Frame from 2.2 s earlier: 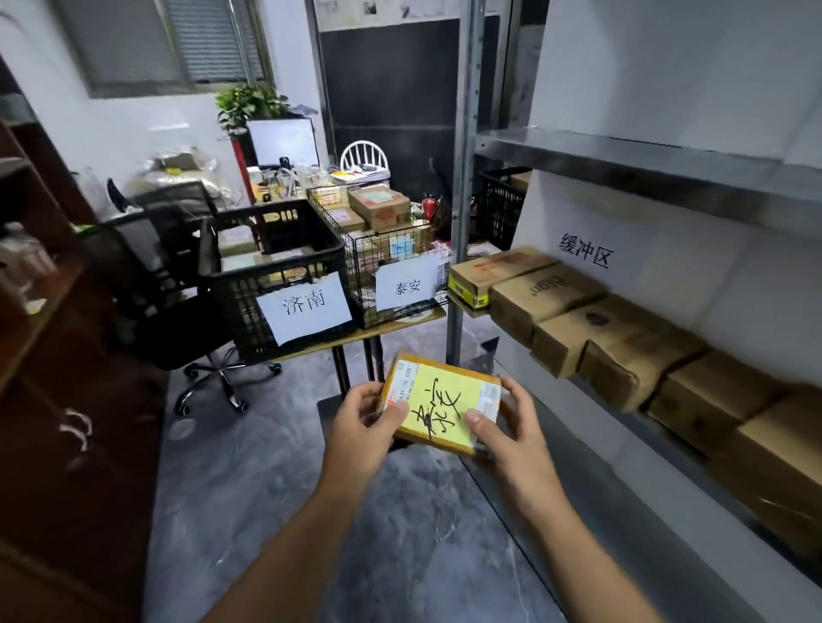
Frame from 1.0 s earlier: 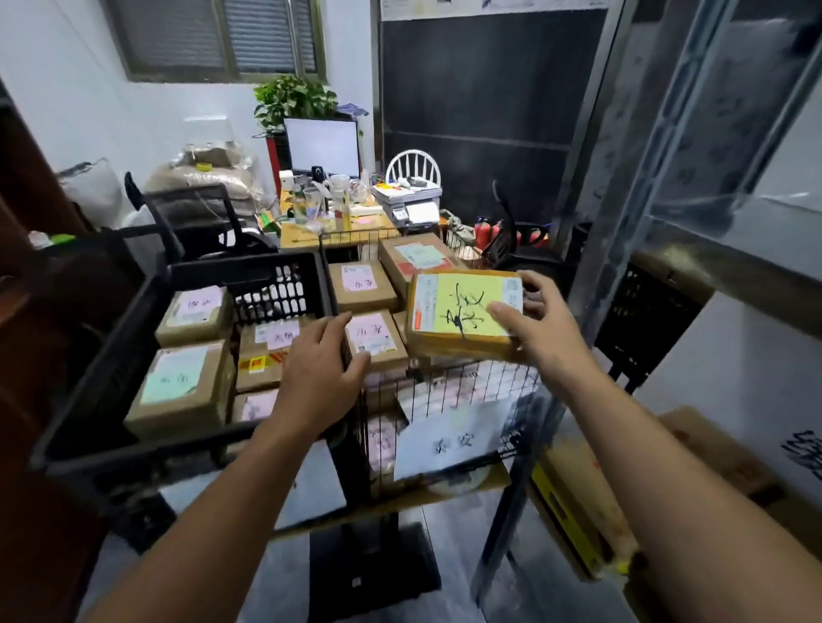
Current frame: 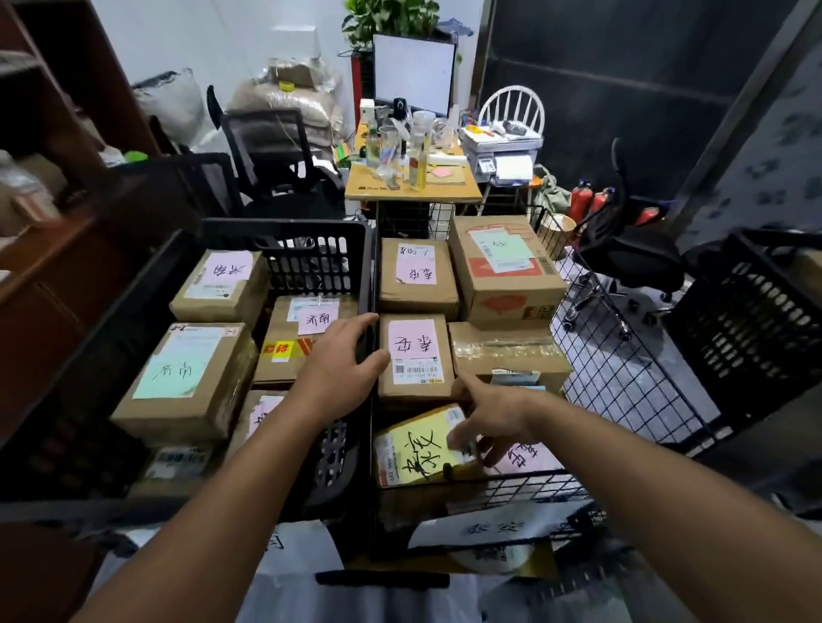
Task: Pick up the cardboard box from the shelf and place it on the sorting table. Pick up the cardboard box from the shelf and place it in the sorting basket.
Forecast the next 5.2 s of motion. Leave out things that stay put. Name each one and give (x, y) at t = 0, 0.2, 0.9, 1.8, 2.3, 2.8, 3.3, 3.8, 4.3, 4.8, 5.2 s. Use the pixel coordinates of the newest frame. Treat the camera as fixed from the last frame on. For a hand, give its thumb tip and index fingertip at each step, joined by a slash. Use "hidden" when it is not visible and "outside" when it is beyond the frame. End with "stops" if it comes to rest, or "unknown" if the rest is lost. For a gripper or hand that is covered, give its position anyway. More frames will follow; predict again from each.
small taped parcel with yellow note: (426, 447) (426, 454) (460, 435) (419, 432) (434, 430) (412, 460) stops
left hand: (384, 348)/(373, 310) (384, 349)/(373, 311) (382, 353)/(373, 319) (379, 352)/(374, 322) (380, 348)/(377, 322) (384, 350)/(378, 325) (382, 353)/(376, 322) (377, 379)/(394, 332) outside unknown
right hand: (453, 449)/(450, 407) (449, 455)/(442, 404) (484, 433)/(474, 406) (417, 411)/(437, 368) (452, 401)/(439, 378) (418, 442)/(406, 377) (400, 440)/(382, 368) (469, 399)/(491, 371) outside unknown

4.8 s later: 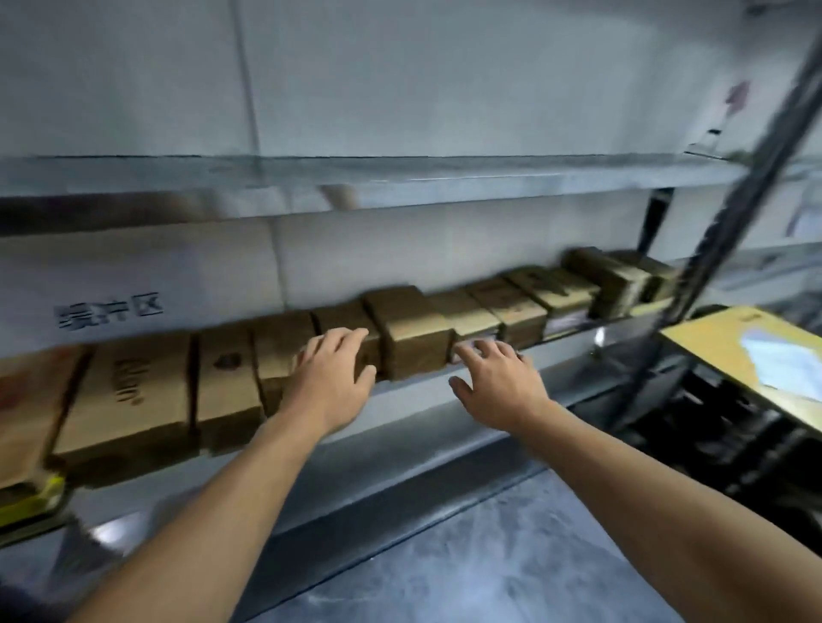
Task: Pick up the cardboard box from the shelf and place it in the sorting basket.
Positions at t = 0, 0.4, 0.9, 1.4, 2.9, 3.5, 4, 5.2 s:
cardboard box with red print and yellow tape: (26, 430) (26, 430) (26, 430) outside outside outside hidden hidden
left hand: (371, 363)/(363, 326) (417, 366)/(407, 333) (189, 413)/(173, 381) outside outside outside unknown
right hand: (449, 375)/(458, 345) (494, 383)/(501, 355) (272, 404)/(280, 379) (1, 477)/(24, 443) outside/(37, 453) outside unknown

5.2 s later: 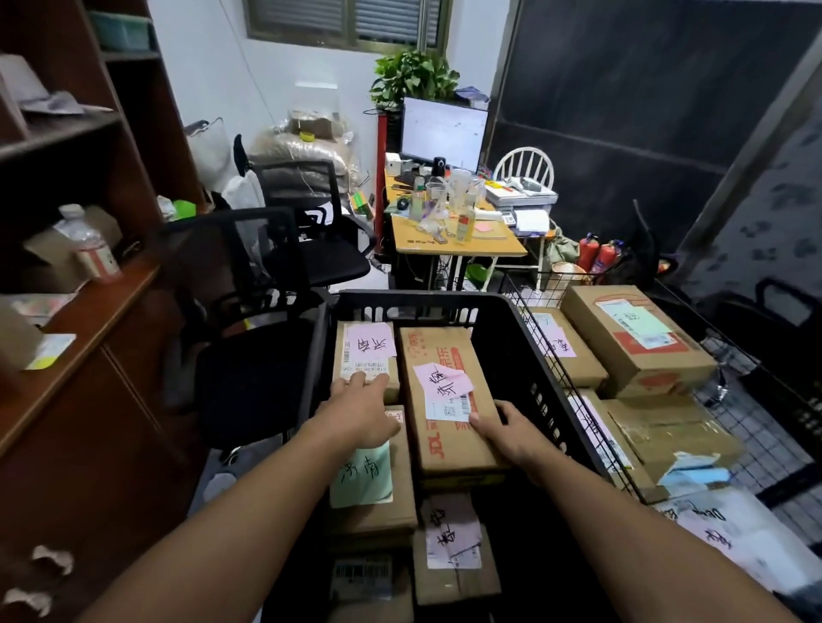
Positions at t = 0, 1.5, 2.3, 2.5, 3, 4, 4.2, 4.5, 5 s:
cardboard box with red print and yellow tape: (448, 401) (527, 498) stops
Algn cardboard box with yellow note: outside outside outside outside outside outside outside outside (819, 617)
left hand: (395, 420)/(383, 371) outside outside outside outside outside outside outside outside
right hand: (466, 416)/(483, 404) outside outside outside outside unknown

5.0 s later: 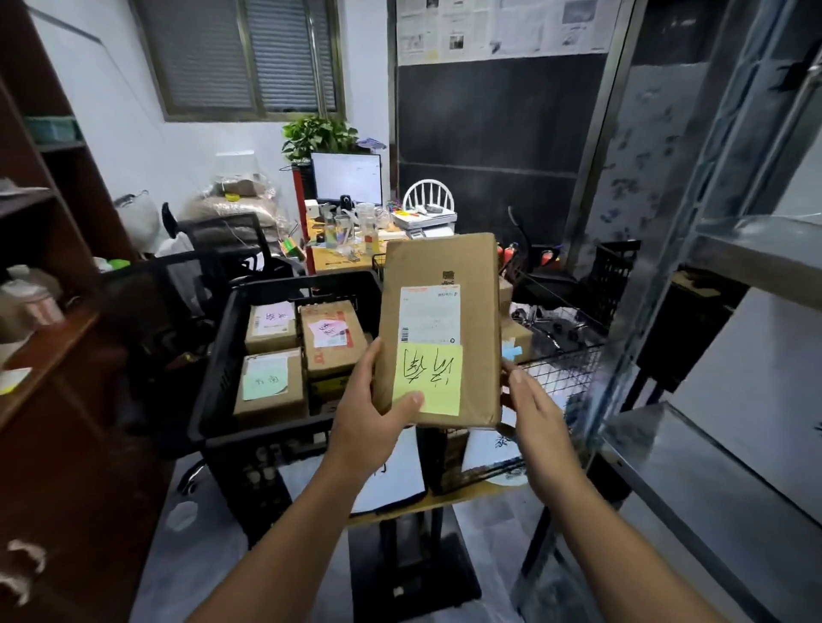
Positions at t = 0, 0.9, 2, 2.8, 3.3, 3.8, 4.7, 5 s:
Algn cardboard box with yellow note: (439, 330) (317, 321) (315, 343) (337, 372) (340, 379) (339, 380) (332, 382) (335, 393)
left hand: (417, 395)/(380, 338) (273, 347)/(272, 323) (250, 331)/(233, 318) (278, 349)/(264, 345) (274, 348)/(273, 349) (290, 376)/(275, 359) (274, 372)/(271, 358) (279, 389)/(270, 368)
right hand: (509, 370)/(495, 355) (343, 329)/(368, 303) (351, 312)/(355, 300) (348, 336)/(358, 331) (348, 340)/(359, 334) (353, 358)/(348, 347) (302, 406)/(288, 371) (304, 428)/(280, 390)

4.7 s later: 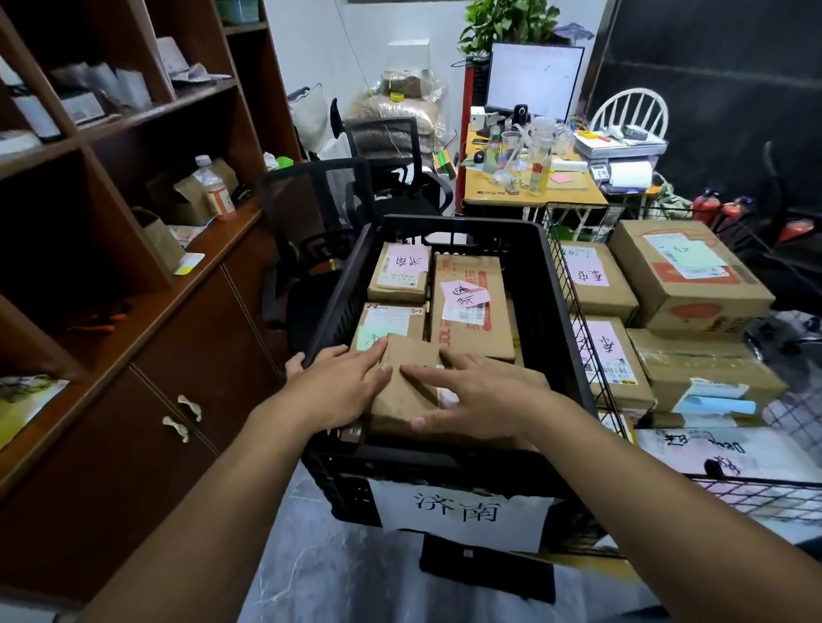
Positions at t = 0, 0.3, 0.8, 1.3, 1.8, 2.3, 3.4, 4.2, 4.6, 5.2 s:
Algn cardboard box with yellow note: (456, 392) (457, 403) (459, 413) stops
left hand: (387, 360)/(388, 333) (389, 381)/(385, 344) (361, 351)/(351, 307) (353, 352)/(352, 315) (386, 380)/(409, 325) outside unknown
right hand: (411, 423)/(404, 360) (408, 442)/(390, 378) (382, 446)/(374, 377) (380, 414)/(373, 375) (466, 422)/(509, 390) outside unknown

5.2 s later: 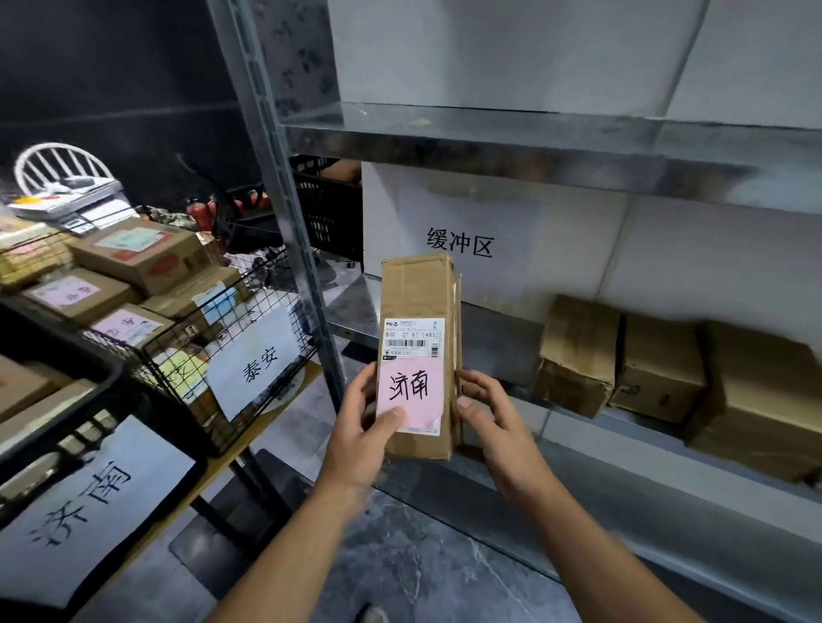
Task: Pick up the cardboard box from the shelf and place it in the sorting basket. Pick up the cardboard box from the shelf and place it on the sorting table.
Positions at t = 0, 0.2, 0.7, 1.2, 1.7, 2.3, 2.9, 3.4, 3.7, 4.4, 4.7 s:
narrow cardboard box with blue logo and pink note: (419, 356) (386, 351) (216, 299) (39, 255) outside outside outside outside outside hidden hidden
left hand: (403, 410)/(385, 365) (373, 404)/(357, 370) (198, 364)/(190, 331) outside outside outside outside outside outside (396, 353)/(397, 304) (505, 370)/(508, 323)
right hand: (452, 395)/(454, 370) (399, 398)/(421, 356) (231, 343)/(258, 302) (74, 297)/(91, 250) outside outside outside outside (94, 324)/(124, 289) (463, 387)/(489, 349) (578, 411)/(603, 379)

